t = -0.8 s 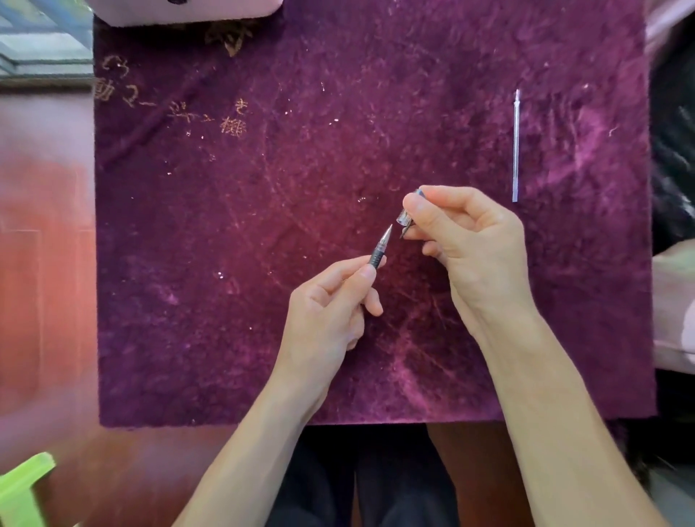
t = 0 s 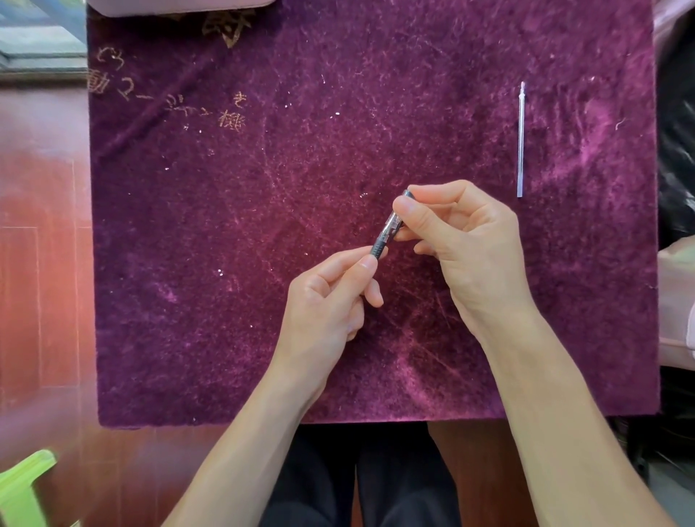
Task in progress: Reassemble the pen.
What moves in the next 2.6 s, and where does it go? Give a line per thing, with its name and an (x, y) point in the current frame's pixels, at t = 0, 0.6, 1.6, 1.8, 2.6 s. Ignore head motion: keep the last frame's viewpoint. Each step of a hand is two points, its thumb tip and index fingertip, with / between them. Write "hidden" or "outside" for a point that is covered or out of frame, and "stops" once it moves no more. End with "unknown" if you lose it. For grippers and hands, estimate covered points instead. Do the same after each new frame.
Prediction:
pen body with black grip: (377, 250) (372, 247) (382, 267) (379, 259) (341, 161)
clear pen cap with clip: (395, 218) (382, 224) (389, 236) (381, 225) (343, 128)
left hand: (365, 259)/(385, 251) (360, 256)/(374, 261) (385, 278)/(387, 269) (382, 267)/(380, 260) (351, 157)/(335, 153)
right hand: (402, 202)/(410, 198) (390, 205)/(393, 205) (395, 222)/(400, 218) (406, 221)/(411, 221) (442, 256)/(436, 266)

